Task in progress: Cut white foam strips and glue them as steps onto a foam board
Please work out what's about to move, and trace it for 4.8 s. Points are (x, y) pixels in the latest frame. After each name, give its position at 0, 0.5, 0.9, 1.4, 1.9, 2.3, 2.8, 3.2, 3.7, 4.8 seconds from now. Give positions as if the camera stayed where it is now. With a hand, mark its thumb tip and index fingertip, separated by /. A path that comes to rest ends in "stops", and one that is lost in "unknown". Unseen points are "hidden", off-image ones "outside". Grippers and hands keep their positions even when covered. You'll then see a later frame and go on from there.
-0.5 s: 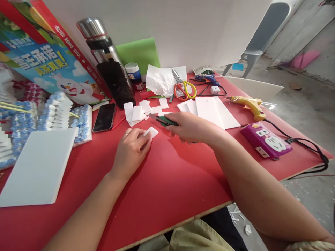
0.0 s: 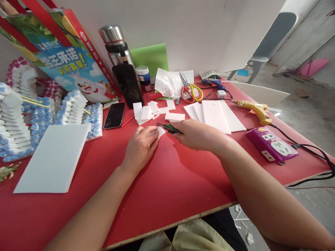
green utility knife: (172, 129) (166, 130) (169, 133) (176, 139) (184, 125) (161, 121) (160, 110) (155, 124) (163, 120) (165, 123)
small stacked white foam strips: (160, 132) (160, 133) (159, 133) (158, 133) (157, 131) (146, 120) (153, 130) (154, 137) (159, 135) (159, 136)
left hand: (157, 137)/(162, 135) (157, 137)/(163, 134) (158, 137)/(162, 136) (158, 136)/(163, 134) (154, 136)/(160, 134) (146, 133)/(148, 127) (148, 132)/(147, 121) (151, 137)/(154, 134) (152, 139)/(151, 139) (152, 139)/(153, 139)
right hand: (177, 134)/(175, 136) (181, 138)/(172, 133) (184, 140)/(177, 138) (194, 150)/(180, 136) (184, 136)/(190, 141) (145, 123)/(157, 128) (156, 128)/(162, 125) (157, 135)/(167, 137) (167, 133)/(174, 131) (167, 137)/(175, 134)

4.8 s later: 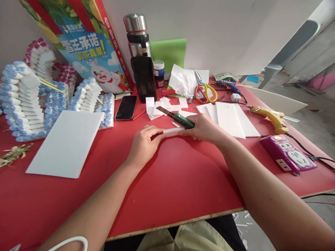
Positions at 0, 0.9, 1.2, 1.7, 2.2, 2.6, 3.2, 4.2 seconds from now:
green utility knife: (179, 119) (179, 120) (179, 119) (167, 133) (194, 109) (181, 118) (184, 118) (185, 114)
small stacked white foam strips: (172, 132) (173, 132) (173, 132) (126, 103) (151, 116) (165, 130) (168, 126) (169, 128)
left hand: (166, 134)/(166, 134) (166, 134)/(166, 135) (169, 135)/(166, 137) (124, 111)/(120, 114) (144, 122)/(144, 122) (163, 130)/(156, 135) (161, 126)/(163, 117) (167, 137)/(166, 125)
right hand: (180, 134)/(189, 132) (179, 134)/(188, 132) (181, 134)/(188, 132) (157, 131)/(154, 138) (182, 108)/(185, 113) (170, 127)/(182, 127) (173, 125)/(183, 127) (174, 128)/(182, 123)

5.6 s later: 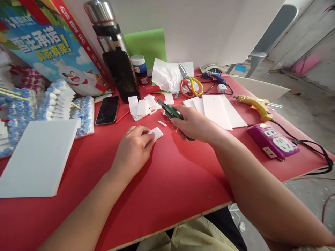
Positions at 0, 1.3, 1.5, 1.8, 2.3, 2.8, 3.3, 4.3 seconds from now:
green utility knife: (172, 114) (168, 130) (168, 129) (174, 135) (190, 127) (169, 106) (157, 115) (179, 99)
small stacked white foam strips: (154, 135) (155, 133) (155, 133) (155, 133) (155, 133) (149, 127) (136, 121) (143, 125)
white foam strip: (172, 112) (172, 112) (172, 112) (172, 112) (172, 112) (172, 112) (172, 112) (168, 107)
left hand: (154, 138)/(157, 139) (154, 136)/(156, 139) (154, 135)/(156, 138) (155, 135)/(156, 141) (155, 136)/(156, 138) (147, 132)/(146, 119) (139, 125)/(131, 111) (148, 129)/(141, 113)
right hand: (171, 123)/(173, 123) (182, 138)/(174, 138) (183, 138)/(179, 141) (191, 144)/(184, 146) (201, 141)/(198, 141) (160, 109)/(167, 116) (165, 124)/(165, 123) (177, 114)/(184, 111)

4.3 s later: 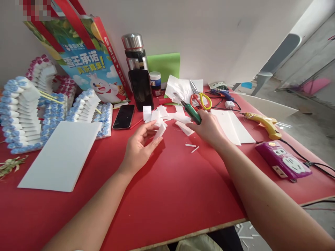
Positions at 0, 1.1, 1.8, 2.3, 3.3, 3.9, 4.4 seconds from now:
green utility knife: (191, 112) (175, 119) (169, 122) (169, 125) (182, 120) (180, 125) (183, 122)
small stacked white foam strips: (159, 132) (161, 135) (164, 138) (164, 139) (172, 142) (171, 140) (171, 137)
white foam strip: (182, 119) (165, 131) (164, 133) (164, 135) (171, 142) (171, 139) (170, 136)
left hand: (163, 137)/(157, 122) (167, 142)/(161, 129) (162, 137)/(161, 136) (164, 141)/(165, 139) (157, 136)/(164, 141) (164, 141)/(168, 132) (169, 147)/(167, 130)
right hand: (188, 125)/(195, 123) (167, 135)/(177, 131) (168, 138)/(174, 138) (169, 141)/(175, 143) (177, 135)/(189, 135) (174, 134)/(186, 135) (176, 132)/(186, 133)

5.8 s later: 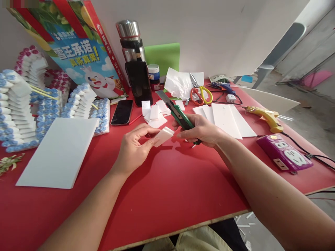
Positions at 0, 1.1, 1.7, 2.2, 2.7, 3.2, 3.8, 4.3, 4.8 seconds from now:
green utility knife: (179, 116) (166, 128) (166, 132) (165, 133) stops
small stacked white foam strips: (163, 137) (161, 146) stops
white foam strip: (164, 135) (161, 146) stops
left hand: (162, 137)/(162, 134) (163, 143)/(161, 138) (163, 146)/(163, 140) (154, 145)/(154, 144) (155, 143)/(155, 142) (154, 142)/(154, 142) (133, 152)/(144, 156) (144, 168)/(151, 165) (149, 154)/(152, 146)
right hand: (176, 137)/(176, 127) (169, 140)/(172, 139) (167, 148)/(177, 143) (168, 148)/(177, 144) (167, 147)/(172, 143) (168, 147)/(174, 143) stops

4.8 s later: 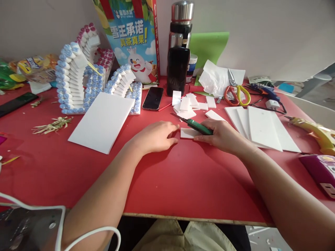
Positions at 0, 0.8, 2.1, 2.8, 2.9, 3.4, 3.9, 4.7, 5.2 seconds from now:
green utility knife: (196, 125) (196, 127) (194, 124) (215, 112) (215, 115) (212, 126) (208, 129) (213, 135) (233, 148)
small stacked white foam strips: (189, 133) (189, 134) (196, 131) (194, 127) (194, 126) (193, 126) stops
white foam strip: (189, 134) (189, 134) hidden (196, 126) (196, 126) (195, 126) stops
left hand: (177, 141)/(180, 134) (181, 136)/(181, 137) (194, 136)/(200, 134) (193, 132)/(194, 131) (193, 131)/(196, 129) (193, 130)/(195, 131) (192, 130)/(193, 130) (194, 130)/(196, 131) (190, 130)/(195, 130)
right hand: (194, 138)/(204, 136) (194, 137)/(205, 136) (194, 136)/(205, 135) (217, 122)/(217, 124) (219, 125)/(213, 122) (222, 136)/(214, 131) (219, 138)/(211, 135) (230, 149)/(217, 138) (245, 159)/(232, 148)

